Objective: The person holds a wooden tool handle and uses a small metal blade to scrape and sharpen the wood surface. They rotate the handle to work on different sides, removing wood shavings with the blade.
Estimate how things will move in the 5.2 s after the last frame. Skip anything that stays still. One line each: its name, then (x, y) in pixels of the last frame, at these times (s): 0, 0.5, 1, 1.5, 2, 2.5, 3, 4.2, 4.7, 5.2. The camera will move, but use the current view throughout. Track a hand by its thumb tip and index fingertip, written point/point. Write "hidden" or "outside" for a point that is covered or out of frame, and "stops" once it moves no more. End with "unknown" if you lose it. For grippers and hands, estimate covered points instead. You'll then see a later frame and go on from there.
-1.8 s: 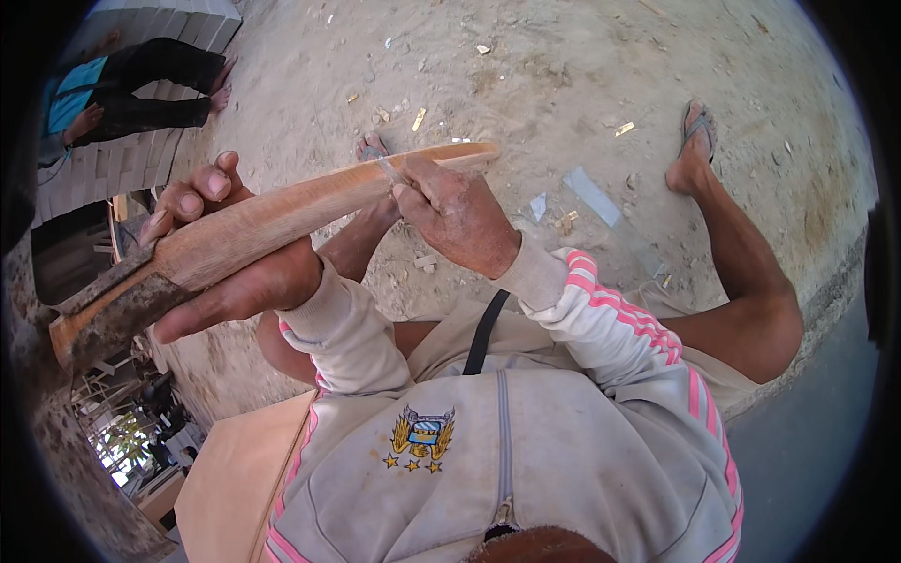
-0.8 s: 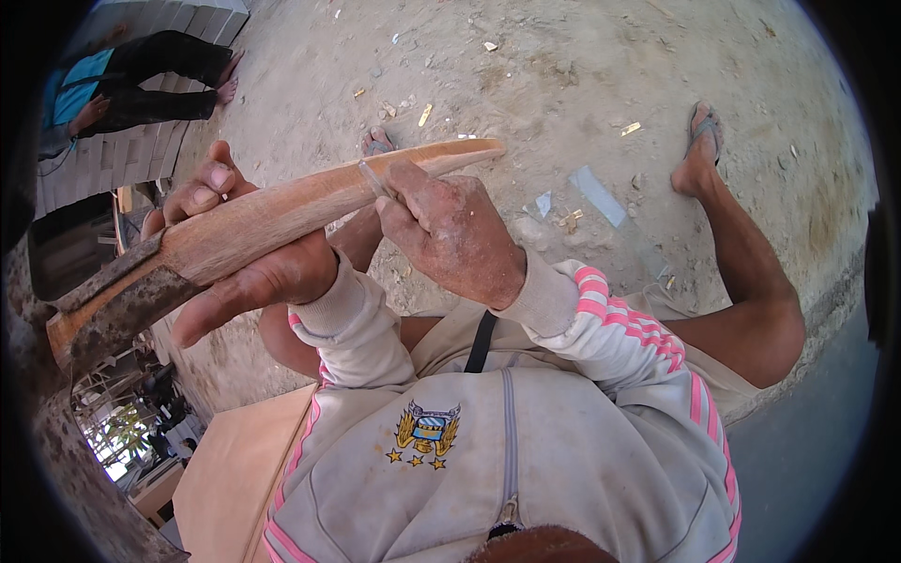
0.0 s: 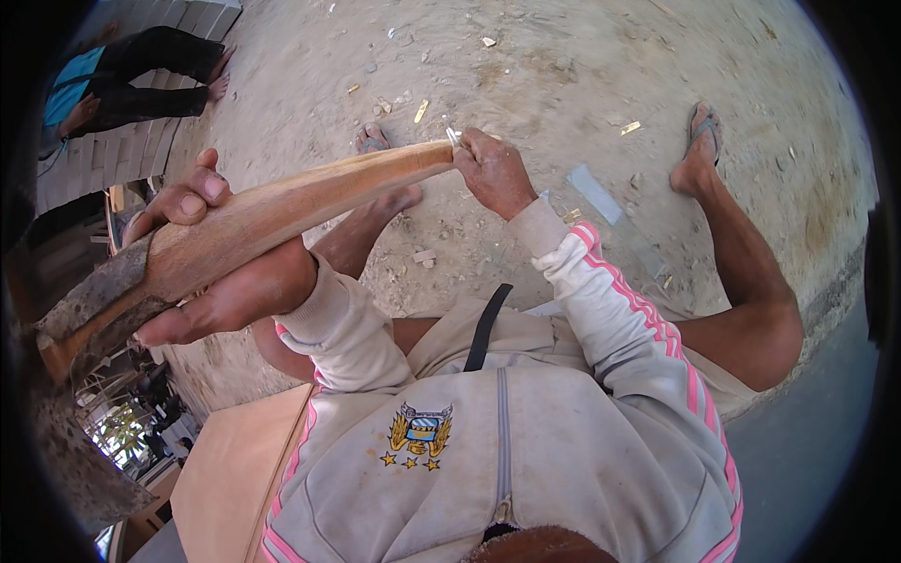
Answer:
hoe with wooden handle: (260, 220) (259, 230) (261, 229) (240, 251) (240, 250) (239, 262) (251, 251) (278, 215) (279, 217) (268, 224)
small shiny scraper blade: (453, 138) (421, 146) (377, 176) (424, 153) (371, 179) (377, 176) (451, 148) (464, 140) (418, 163) (444, 152)
left hand: (158, 376)/(154, 224) (170, 386)/(155, 235) (170, 380)/(157, 226) (182, 389)/(156, 240) (187, 381)/(161, 229) (189, 387)/(157, 238) (185, 395)/(166, 231) (160, 379)/(133, 229) (162, 379)/(138, 234) (158, 384)/(132, 240)
right hand: (453, 153)/(462, 155) (431, 166)/(442, 166) (399, 187)/(412, 186) (429, 168)/(441, 168) (395, 202)/(403, 193) (394, 200)/(402, 189) (445, 167)/(455, 167) (467, 153)/(475, 156) (430, 179)/(440, 180) (451, 165)/(461, 165)

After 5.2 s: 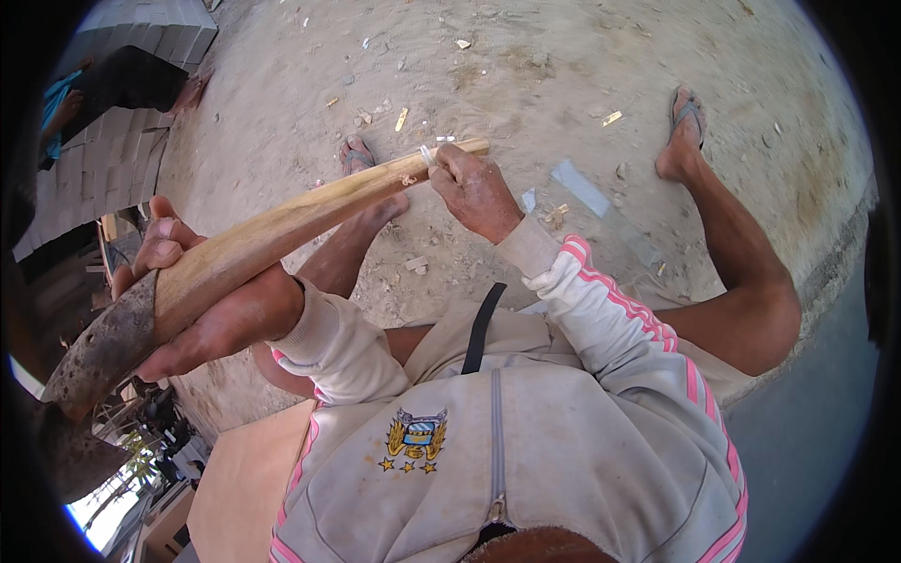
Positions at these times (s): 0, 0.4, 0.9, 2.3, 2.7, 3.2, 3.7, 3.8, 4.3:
hoe with wooden handle: (256, 245) (255, 238) (261, 233) (234, 233) (230, 228) (245, 234) (255, 224) (230, 253) (189, 300)
small shiny scraper blade: (428, 158) (439, 147) (449, 146) (448, 149) (475, 129) (463, 144) (465, 145) (452, 148) (430, 154)
left hand: (163, 407)/(127, 270) (157, 396)/(130, 261) (156, 386)/(135, 261) (150, 356)/(131, 245) (155, 345)/(130, 222) (151, 369)/(130, 245) (134, 345)/(140, 236) (146, 357)/(149, 257) (112, 360)/(102, 304)
right hand: (435, 171)/(446, 170) (444, 161)/(456, 164) (451, 160)/(458, 159) (450, 140)/(451, 150) (481, 110)/(475, 116) (470, 149)/(472, 144) (471, 156)/(470, 147) (465, 158)/(463, 153) (435, 164)/(433, 156)

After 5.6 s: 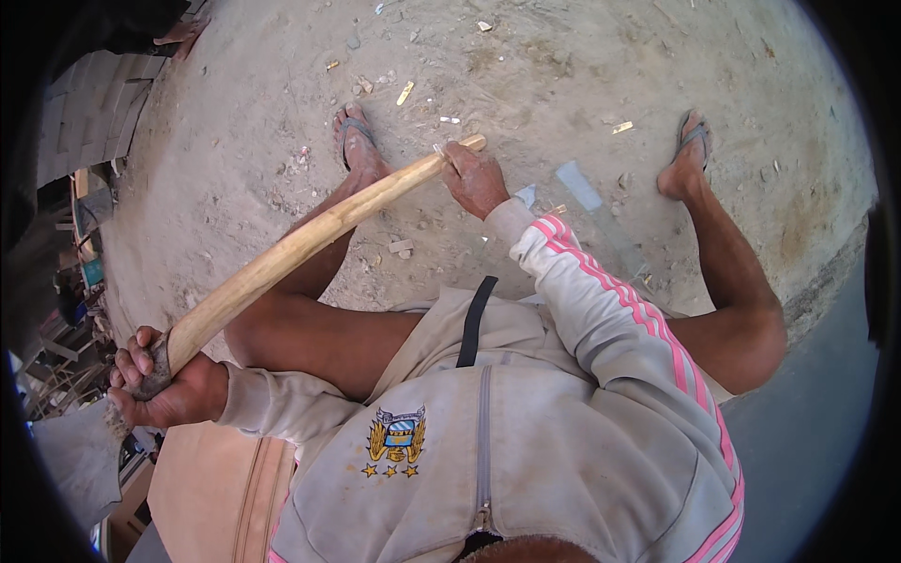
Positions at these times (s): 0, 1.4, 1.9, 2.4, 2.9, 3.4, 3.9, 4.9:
hoe with wooden handle: (275, 263) (263, 271) (258, 274) (265, 273) (269, 266) (270, 269) stops
small shiny scraper blade: (441, 152) (454, 146) (443, 151) (409, 171) (461, 151) (453, 165) (433, 164) (420, 171)
right hand: (446, 165)/(449, 158) (461, 158)/(463, 150) (451, 162)/(452, 153) (427, 179)/(428, 169) (456, 162)/(461, 154) (455, 179)/(462, 174) (445, 179)/(444, 167) (431, 186)/(433, 174)

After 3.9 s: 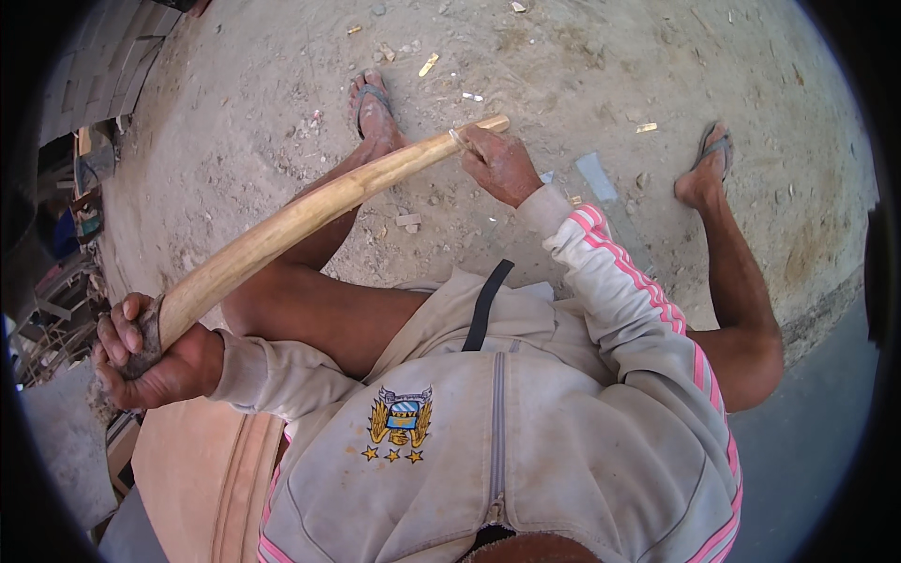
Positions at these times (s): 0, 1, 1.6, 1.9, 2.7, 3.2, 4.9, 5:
hoe with wooden handle: (270, 238) (271, 235) (270, 231) (233, 200) (291, 10) outside (444, 81) (434, 91)
small shiny scraper blade: (458, 138) (444, 143) (479, 127) (421, 120) (511, 64) (765, 12) (800, 244) (796, 241)
left hand: (101, 377)/(106, 363) (101, 372)/(111, 365) (94, 366)/(104, 356) (53, 296)/(74, 291) unknown
right hand: (468, 155)/(468, 142) (454, 160)/(456, 148) (479, 142)/(482, 134) (431, 133)/(428, 120) (507, 80)/(508, 76) (776, 36)/outside (825, 256)/(808, 222) (827, 248)/(805, 215)

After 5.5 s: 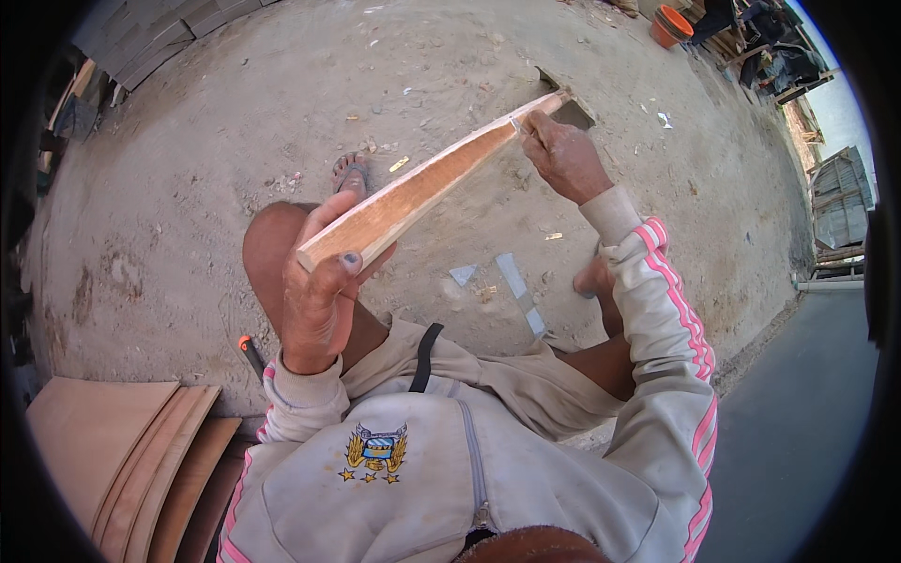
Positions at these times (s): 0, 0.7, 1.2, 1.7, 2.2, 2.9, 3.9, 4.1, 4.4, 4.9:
hoe with wooden handle: (448, 167) (476, 158) (513, 151) (519, 147) (526, 152) (519, 150) (506, 138) (509, 140) (497, 139) (447, 182)
small shiny scraper blade: (515, 125) (538, 136) (521, 144) (532, 140) (552, 142) (555, 142) (510, 135) (545, 128) (461, 158) (483, 182)
left hand: (354, 254)/(356, 201) (374, 275)/(385, 185) (396, 263)/(392, 176) (393, 252)/(390, 171) (398, 259)/(392, 173) (382, 251)/(373, 177) (347, 245)/(340, 181) (352, 247)/(342, 180) (335, 251)/(322, 176) (345, 277)/(348, 232)
right hand: (530, 136)/(536, 132) (540, 156)/(547, 152) (534, 160)/(540, 164) (531, 162)/(538, 164) (543, 158)/(550, 163) (550, 152)/(552, 161) (526, 147)/(531, 147) (540, 138)/(545, 140) (482, 174)/(489, 165) (483, 184)/(480, 187)

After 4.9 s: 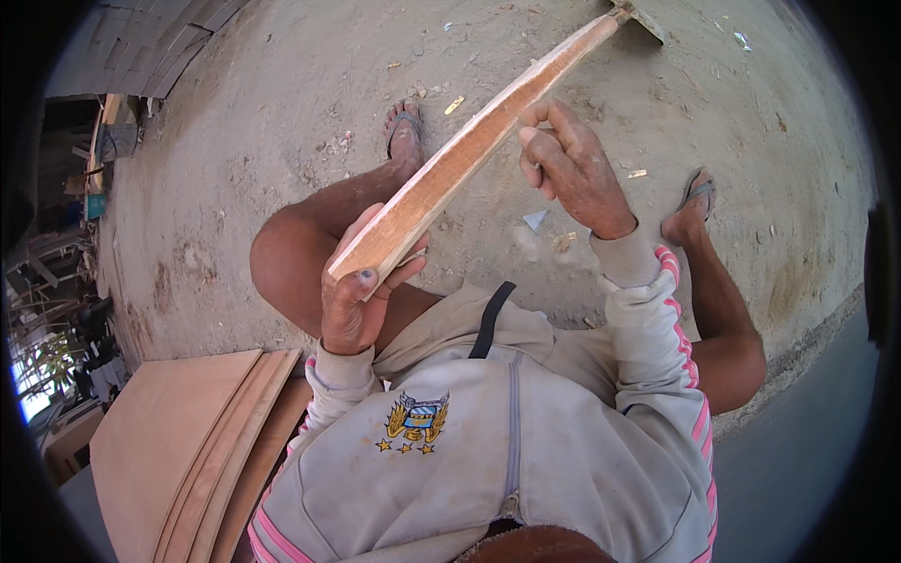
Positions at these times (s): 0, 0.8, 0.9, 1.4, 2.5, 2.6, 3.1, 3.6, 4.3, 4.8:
hoe with wooden handle: (479, 137) (480, 151) (476, 155) (496, 148) (529, 156) (529, 156) (529, 156) (529, 156) (523, 174) (517, 185)
small shiny scraper blade: (527, 129) (470, 160) (480, 153) (552, 111) (479, 224) (483, 222) (486, 228) (514, 237) (507, 207) (511, 204)
left hand: (367, 271)/(379, 208) (403, 299)/(419, 230) (403, 299)/(420, 231) (388, 301)/(431, 241) (480, 249)/(472, 223) (478, 247)/(477, 235) (483, 242)/(488, 236) (499, 266)/(501, 238) (484, 289)/(472, 253) (473, 303)/(488, 257)
right hand: (527, 133)/(525, 135) (478, 181)/(486, 173) (486, 175)/(496, 170) (567, 116)/(567, 120) (497, 211)/(493, 205) (490, 213)/(488, 207) (481, 210)/(476, 202) (511, 211)/(504, 204) (513, 212)/(515, 202) (519, 222)/(524, 213)

